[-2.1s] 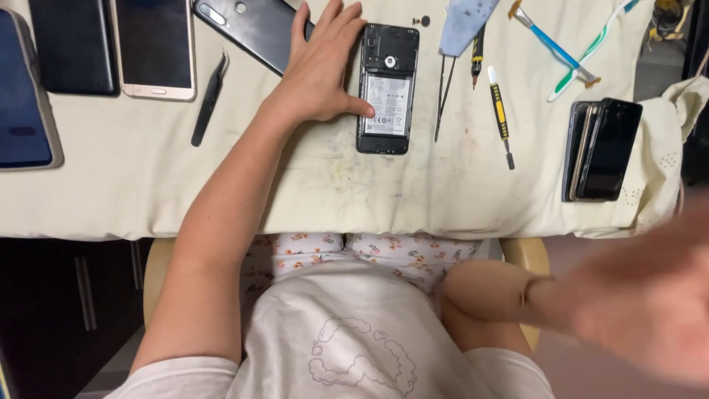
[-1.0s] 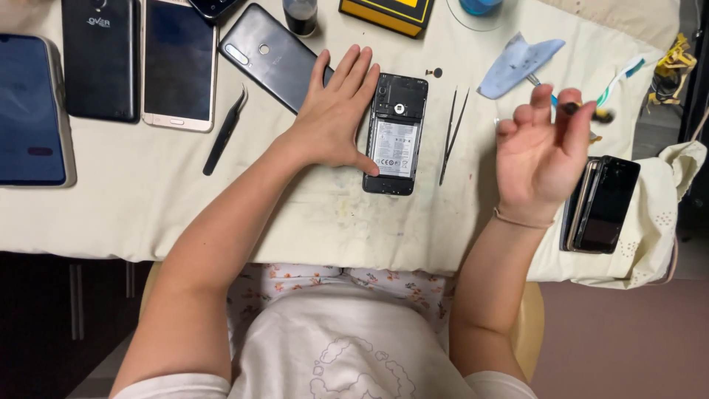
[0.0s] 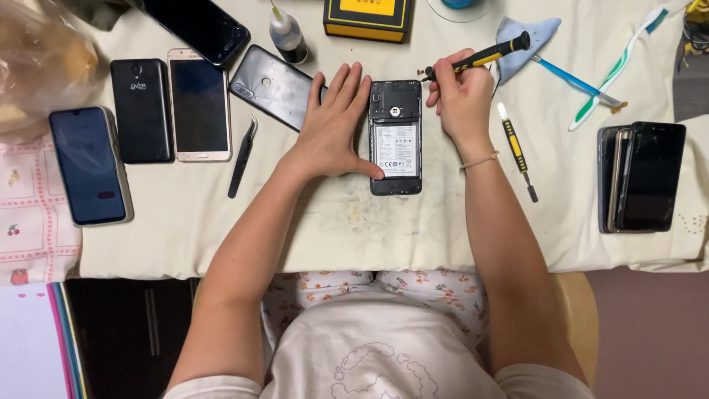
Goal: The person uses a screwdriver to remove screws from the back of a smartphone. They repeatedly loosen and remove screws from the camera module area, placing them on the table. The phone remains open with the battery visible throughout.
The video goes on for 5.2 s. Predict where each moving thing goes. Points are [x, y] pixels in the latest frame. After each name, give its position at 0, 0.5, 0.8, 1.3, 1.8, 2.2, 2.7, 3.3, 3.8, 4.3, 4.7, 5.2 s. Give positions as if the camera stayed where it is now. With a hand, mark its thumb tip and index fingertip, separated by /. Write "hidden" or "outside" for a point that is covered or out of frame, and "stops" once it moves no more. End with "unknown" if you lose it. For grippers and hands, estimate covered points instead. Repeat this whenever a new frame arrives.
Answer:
black and yellow screwdriver: [483, 57] [444, 38] [454, 35] [438, 36] [437, 56] [433, 35] [443, 33] [444, 35] [441, 41] [440, 45] [426, 36] [440, 46]
right hand: [442, 62]/[441, 74] [411, 68]/[418, 67] [423, 63]/[441, 44] [424, 73]/[421, 66] [427, 68]/[432, 68] [426, 64]/[439, 45] [427, 60]/[443, 42] [431, 63]/[437, 49] [430, 67]/[435, 53] [422, 65]/[423, 56] [424, 70]/[418, 62] [422, 75]/[422, 64]

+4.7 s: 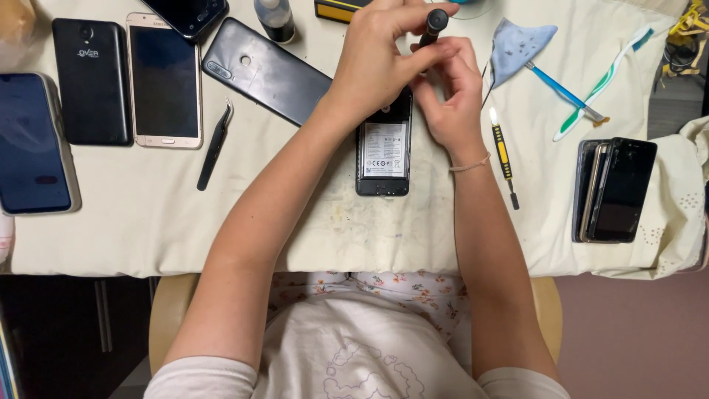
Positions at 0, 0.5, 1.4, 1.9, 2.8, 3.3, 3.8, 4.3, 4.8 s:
black and yellow screwdriver: [431, 30] [445, 43] [450, 34] [457, 35] [477, 36] [483, 36] [483, 37] [470, 37] [453, 41]
left hand: [450, 49]/[457, 9] [443, 61]/[454, 39] [453, 50]/[455, 18] [396, 62]/[403, 54] [406, 70]/[404, 78] [408, 56]/[408, 59] [407, 41]/[398, 56] [383, 85]/[374, 68] [387, 130]/[388, 97]
right hand: [423, 66]/[417, 57] [420, 71]/[421, 60] [423, 71]/[423, 59] [432, 60]/[440, 34] [451, 52]/[465, 34] [460, 49]/[477, 32] [459, 50]/[474, 35] [445, 46]/[458, 37] [420, 60]/[432, 48]

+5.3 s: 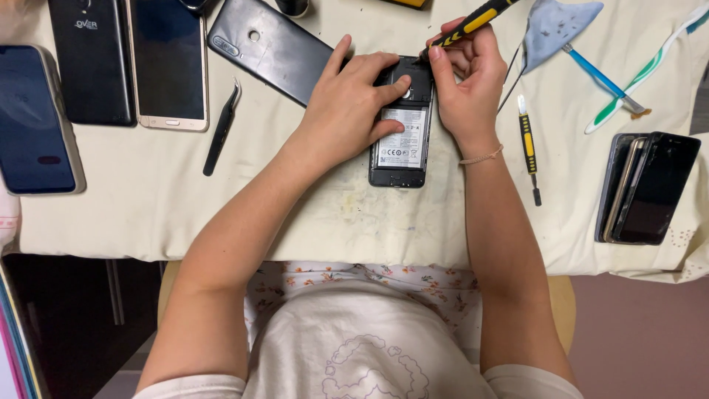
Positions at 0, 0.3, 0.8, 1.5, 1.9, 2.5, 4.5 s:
black and yellow screwdriver: [470, 24] [463, 25] [440, 40] [440, 36] [445, 16] stops
left hand: [398, 132]/[404, 80] [398, 131]/[368, 40] [383, 137]/[372, 47] [388, 116]/[384, 32] [441, 28]/[434, 34] [455, 35]/[418, 26] [453, 33]/[429, 24]
right hand: [434, 47]/[447, 32] [432, 48]/[441, 33] [423, 60]/[420, 48] [414, 57]/[426, 49] [425, 54]/[426, 69] [427, 44]/[432, 41] [412, 58]/[421, 33]

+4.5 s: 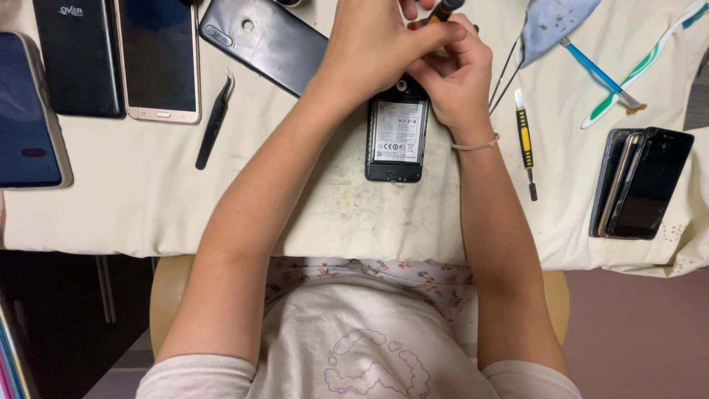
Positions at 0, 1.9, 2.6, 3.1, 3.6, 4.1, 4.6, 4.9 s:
black and yellow screwdriver: [441, 12] [443, 31] [481, 39] [482, 40] [480, 40] [477, 39] [479, 33] [468, 35]
left hand: [451, 25]/[427, 15] [385, 4]/[356, 9] [396, 49]/[386, 24] [395, 81]/[395, 53] [396, 82]/[396, 52] [435, 77]/[428, 42] [476, 49]/[487, 34] [480, 50]/[464, 39]
right hand: [409, 50]/[418, 25] [448, 31]/[449, 19] [471, 35]/[500, 18] [461, 42]/[495, 16] [462, 45]/[492, 18] [449, 56]/[457, 47] [448, 60]/[450, 56] [446, 60]/[444, 51]

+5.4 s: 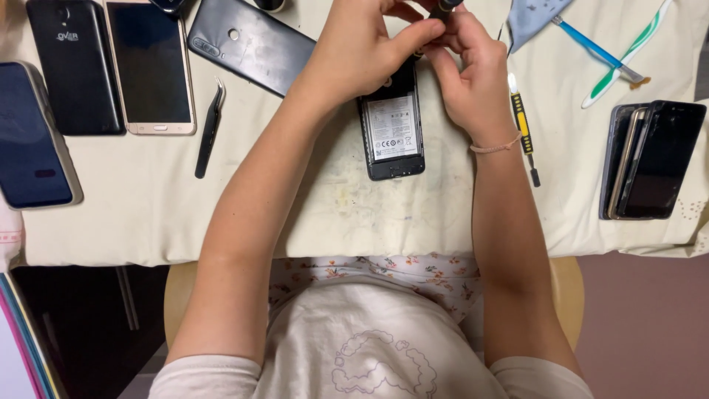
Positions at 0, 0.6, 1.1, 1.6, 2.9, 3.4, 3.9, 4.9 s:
black and yellow screwdriver: [442, 10] [433, 7] [441, 10] [450, 18] hidden [433, 20] [432, 22] [435, 11]
left hand: [437, 22]/[447, 5] [441, 21]/[448, 8] [436, 27]/[440, 11] [444, 39]/[436, 22] unknown
right hand: [431, 40]/[433, 14] [432, 42]/[430, 36] [430, 45]/[425, 31] [432, 47]/[428, 28] [422, 44]/[422, 26] [428, 36]/[429, 19] [426, 37]/[428, 23] [419, 43]/[419, 33]

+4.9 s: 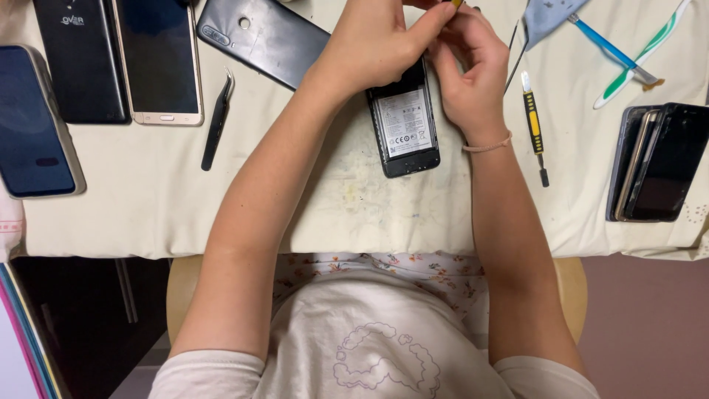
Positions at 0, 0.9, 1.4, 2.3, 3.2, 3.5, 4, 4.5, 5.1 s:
black and yellow screwdriver: [454, 4] [451, 17] [457, 17] [454, 11] [463, 15] [461, 19] [455, 18] [421, 12] [432, 13]
left hand: [448, 12]/[445, 7] [477, 28]/[430, 11] [403, 45]/[406, 18] [448, 24]/[460, 12] [453, 40]/[428, 29] [397, 76]/[391, 32] [400, 80]/[394, 37] [458, 16]/[438, 23] [457, 20]/[415, 21]
right hand: [435, 37]/[435, 27] [425, 42]/[440, 16] [445, 30]/[454, 6] [436, 40]/[430, 34] [437, 33]/[442, 19] [445, 25]/[453, 16] [432, 36]/[433, 23] [418, 51]/[423, 23] [418, 47]/[427, 38]

